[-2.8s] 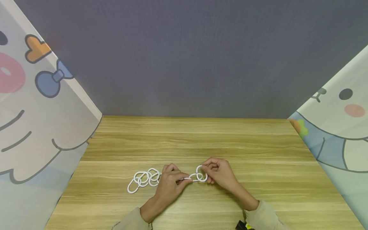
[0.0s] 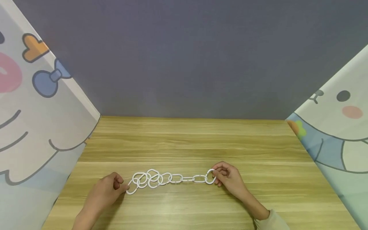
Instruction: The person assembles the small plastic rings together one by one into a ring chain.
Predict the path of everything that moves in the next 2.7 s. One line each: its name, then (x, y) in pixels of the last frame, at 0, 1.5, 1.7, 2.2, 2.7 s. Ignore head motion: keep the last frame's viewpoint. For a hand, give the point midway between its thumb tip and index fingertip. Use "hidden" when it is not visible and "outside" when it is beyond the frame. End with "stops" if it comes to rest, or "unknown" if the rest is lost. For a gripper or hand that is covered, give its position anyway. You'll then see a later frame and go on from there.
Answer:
white plastic ring chain: (166, 179) (172, 169) (174, 163) (176, 156) (178, 153)
white plastic ring: (210, 176) (228, 160) (231, 156) (233, 150) (231, 148)
left hand: (122, 189) (115, 165) (114, 162) (117, 154) (122, 151)
right hand: (213, 175) (234, 160) (238, 156) (241, 152) (238, 150)

